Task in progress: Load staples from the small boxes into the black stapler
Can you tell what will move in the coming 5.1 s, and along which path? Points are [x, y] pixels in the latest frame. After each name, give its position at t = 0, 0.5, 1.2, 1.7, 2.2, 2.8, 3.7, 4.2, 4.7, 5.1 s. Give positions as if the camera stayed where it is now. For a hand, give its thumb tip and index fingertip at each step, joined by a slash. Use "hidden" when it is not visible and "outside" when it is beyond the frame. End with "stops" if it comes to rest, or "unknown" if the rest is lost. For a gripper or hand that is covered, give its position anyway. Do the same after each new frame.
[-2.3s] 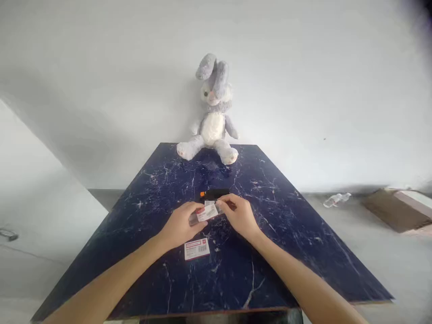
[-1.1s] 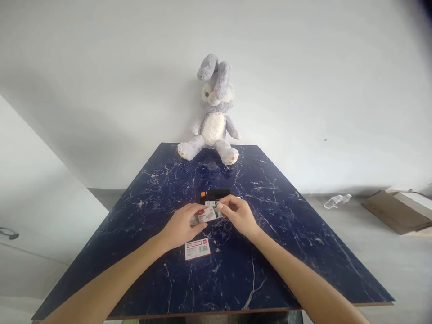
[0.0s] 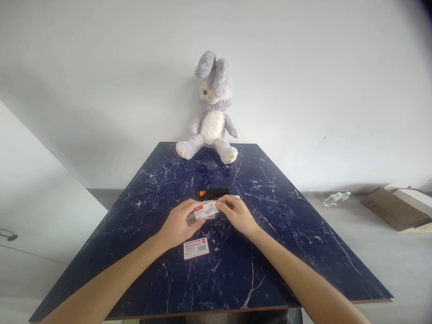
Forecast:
red and white staple box: [205, 211] [206, 210] [206, 212] [180, 189] [187, 193] [191, 205] [186, 203] [201, 214] stops
silver strip of staples: [219, 202] [218, 206] [228, 195] [236, 188] [238, 185] [234, 191] hidden hidden hidden hidden
left hand: [202, 219]/[206, 205] [203, 219]/[206, 204] [203, 222]/[207, 207] [181, 195]/[178, 187] [193, 207]/[196, 195] [195, 208]/[199, 202] [189, 206]/[191, 196] [202, 218]/[205, 204] [203, 222]/[208, 207] [204, 221]/[206, 208]
right hand: [217, 203]/[217, 208] [218, 201]/[222, 208] [214, 207]/[218, 212] [235, 191]/[234, 183] [243, 183]/[238, 182] [234, 192]/[233, 191] [238, 187]/[234, 186] [214, 209]/[209, 208] stops

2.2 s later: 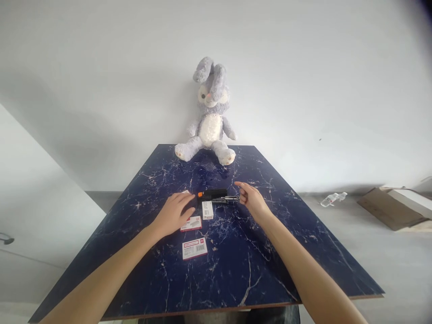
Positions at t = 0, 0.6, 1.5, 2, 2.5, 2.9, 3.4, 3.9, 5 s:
red and white staple box: [186, 194] [189, 206] [185, 204] [199, 214] [201, 216] [201, 214] [203, 212] [201, 213] [197, 214]
left hand: [192, 207]/[195, 196] [193, 208]/[198, 203] [188, 207]/[190, 197] [200, 218]/[203, 204] [202, 222]/[207, 207] [203, 221]/[205, 208] [203, 219]/[204, 208] [202, 220]/[203, 203] [201, 219]/[200, 199]
right hand: [240, 184]/[235, 183] [232, 193]/[231, 192] [236, 188]/[231, 187] [212, 209]/[208, 208] [210, 212]/[206, 212] [212, 211]/[208, 211] [213, 210]/[212, 211] [212, 213]/[212, 212] [209, 225]/[205, 218]

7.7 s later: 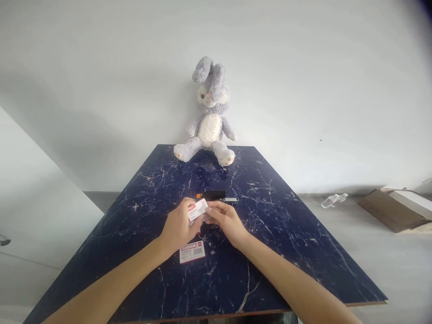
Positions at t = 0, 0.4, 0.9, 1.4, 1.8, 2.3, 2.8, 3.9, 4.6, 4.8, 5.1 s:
black stapler with orange tip: [213, 195] [214, 197] [210, 197] [213, 197] [211, 196] [211, 196] [211, 196] [205, 195] [239, 189] stops
red and white staple box: [197, 210] [206, 226] [206, 226] [206, 226] [204, 227] [208, 217] [202, 221] [203, 227] [201, 232] stops
red and white staple box: [194, 230] [194, 230] [194, 230] [194, 230] [186, 226] [196, 222] [201, 231] [203, 234] stops
red-bordered staple box with barcode: [192, 252] [192, 252] [192, 252] [192, 252] [192, 252] [192, 252] [192, 252] [202, 217] [201, 225] [200, 225] [202, 222]
small white staple box: [206, 209] [206, 209] [206, 209] [206, 209] [206, 209] [206, 209] [206, 209] [206, 209] [206, 209] [224, 224] [220, 202]
left hand: [200, 214]/[196, 205] [195, 207]/[198, 201] [198, 207]/[192, 191] [195, 210]/[195, 191] [191, 233]/[197, 213] [199, 216]/[200, 216] [192, 226]/[194, 204] [205, 237]/[203, 217] [201, 240]/[204, 220] [201, 239]/[204, 221] [202, 239]/[202, 226]
right hand: [208, 207]/[203, 206] [237, 195]/[238, 192] [217, 205]/[225, 191] [218, 204]/[227, 184] [213, 247]/[199, 233] [201, 225]/[212, 218] [199, 238]/[206, 224] [205, 186]/[213, 189] [238, 187]/[243, 177] [221, 229]/[220, 217] [225, 204]/[220, 195]

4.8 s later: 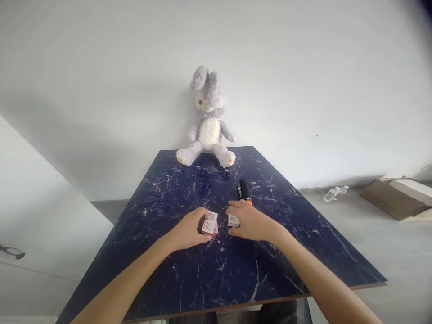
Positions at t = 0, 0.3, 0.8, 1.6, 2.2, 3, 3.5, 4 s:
black stapler with orange tip: [244, 191] [244, 191] [244, 191] [234, 196] [237, 198] [238, 199] [262, 185] [285, 182]
red and white staple box: [211, 229] [213, 229] [214, 225] [225, 211] [226, 210] [224, 211] [250, 195] [275, 182]
red and white staple box: [211, 234] [213, 233] [214, 228] [227, 215] [231, 214] [229, 216] [255, 199] [280, 185]
red-bordered staple box with barcode: [210, 223] [212, 220] [213, 217] [224, 205] [226, 203] [225, 203] [250, 190] [275, 177]
small white staple box: [234, 220] [226, 201] [218, 200] [227, 193] [235, 193] [236, 194] [264, 182] [285, 169]
left hand: [212, 236]/[213, 220] [213, 237]/[211, 224] [213, 229]/[213, 221] [228, 219]/[225, 195] [228, 213]/[226, 196] [227, 219]/[221, 191] [252, 203]/[249, 184] [276, 188]/[265, 171]
right hand: [230, 226]/[228, 215] [232, 202]/[226, 195] [217, 201]/[216, 205] [234, 200]/[232, 199] [234, 201]/[233, 200] [235, 200]/[234, 200] [260, 186]/[257, 192] [293, 171]/[284, 173]

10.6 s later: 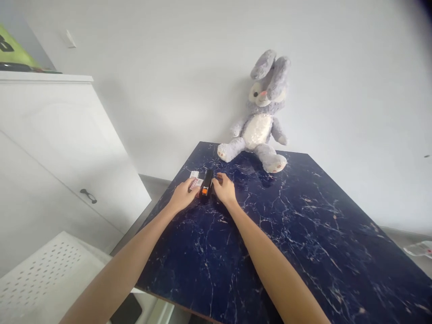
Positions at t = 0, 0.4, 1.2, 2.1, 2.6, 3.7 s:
small white staple box: [194, 176] [199, 173] [203, 176] stops
left hand: [198, 188]/[197, 180] [194, 173]/[195, 170] [202, 176]/[207, 174] [203, 189]/[204, 179] [191, 176]/[188, 173] [209, 201]/[211, 187]

